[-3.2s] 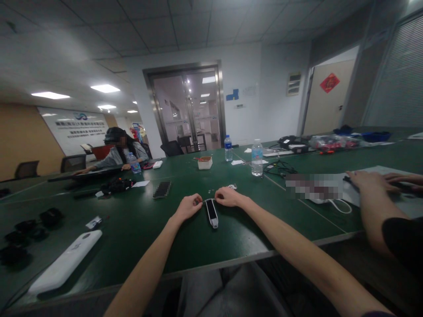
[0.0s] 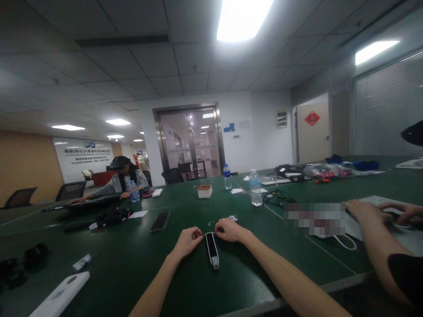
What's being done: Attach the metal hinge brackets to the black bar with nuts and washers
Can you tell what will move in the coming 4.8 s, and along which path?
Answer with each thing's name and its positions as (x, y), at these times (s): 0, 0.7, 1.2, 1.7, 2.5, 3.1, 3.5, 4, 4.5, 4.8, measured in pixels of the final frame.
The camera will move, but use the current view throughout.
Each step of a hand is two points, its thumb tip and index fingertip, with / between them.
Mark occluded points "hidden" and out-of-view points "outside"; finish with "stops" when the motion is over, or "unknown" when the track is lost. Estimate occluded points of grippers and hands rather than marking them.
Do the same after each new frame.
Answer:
small metal nut: (213, 223) (213, 223) (213, 223) (213, 223) (216, 224) (213, 224) (204, 225) (203, 229) hidden hidden
left hand: (203, 237)/(203, 237) (202, 236)/(203, 236) (205, 237)/(205, 236) (205, 237)/(205, 235) (206, 237)/(206, 236) (203, 233)/(203, 229) (204, 232)/(204, 228) (204, 233)/(204, 231) (198, 237)/(200, 235) (200, 238)/(201, 237)
right hand: (218, 233)/(216, 234) (218, 234)/(216, 236) (218, 235)/(216, 237) (221, 228)/(216, 225) (217, 227)/(217, 227) (216, 224)/(215, 225) (206, 230)/(203, 230) (206, 230)/(204, 230) (221, 228)/(218, 228) (220, 234)/(218, 235)

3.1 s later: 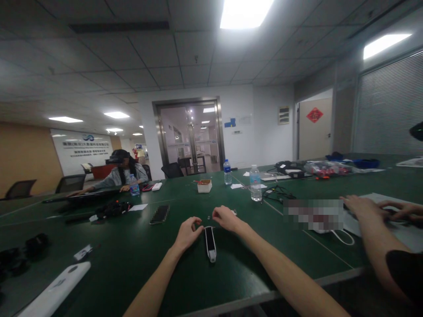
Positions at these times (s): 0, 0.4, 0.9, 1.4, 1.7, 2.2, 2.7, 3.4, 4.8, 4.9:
small metal nut: (212, 217) (203, 219) (203, 222) hidden hidden hidden hidden hidden hidden hidden
left hand: (202, 227)/(202, 222) (203, 225)/(203, 222) (203, 226)/(204, 224) (197, 230)/(199, 228) (199, 231)/(200, 230) (201, 231)/(202, 230) (202, 229)/(203, 230) (203, 229)/(204, 231) (199, 227)/(201, 225) (199, 228)/(200, 227)
right hand: (215, 218)/(214, 218) (205, 223)/(202, 223) (205, 223)/(203, 223) (220, 221)/(217, 222) (219, 228)/(217, 228) (218, 229)/(216, 228) (218, 228)/(216, 228) (217, 228)/(216, 228) (212, 219)/(210, 219) (215, 220)/(213, 220)

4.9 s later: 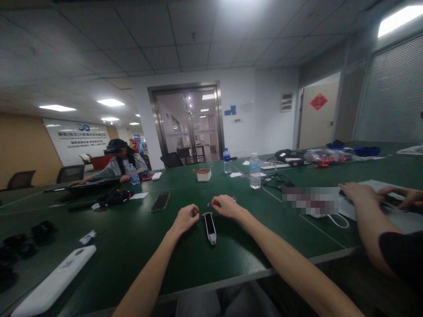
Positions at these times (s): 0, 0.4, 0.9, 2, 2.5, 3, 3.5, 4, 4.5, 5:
metal hinge bracket: hidden hidden hidden (229, 199) (230, 200) (231, 199) (229, 195) (200, 206) (197, 206) (197, 212)
left hand: (198, 215)/(200, 213) (199, 218)/(200, 216) (201, 217)/(202, 217) (203, 215)/(203, 215) (203, 215)/(203, 215) (203, 215)/(203, 215) (202, 214)/(202, 214) (201, 209)/(201, 212) (198, 205)/(198, 211) (197, 208)/(197, 214)
right hand: (214, 206)/(212, 207) (217, 213)/(215, 214) (217, 213)/(214, 214) (230, 199)/(233, 198) (231, 201)/(232, 200) (231, 201)/(232, 199) (229, 196)/(231, 197) (208, 211)/(203, 204) (205, 218)/(198, 208) (212, 211)/(209, 210)

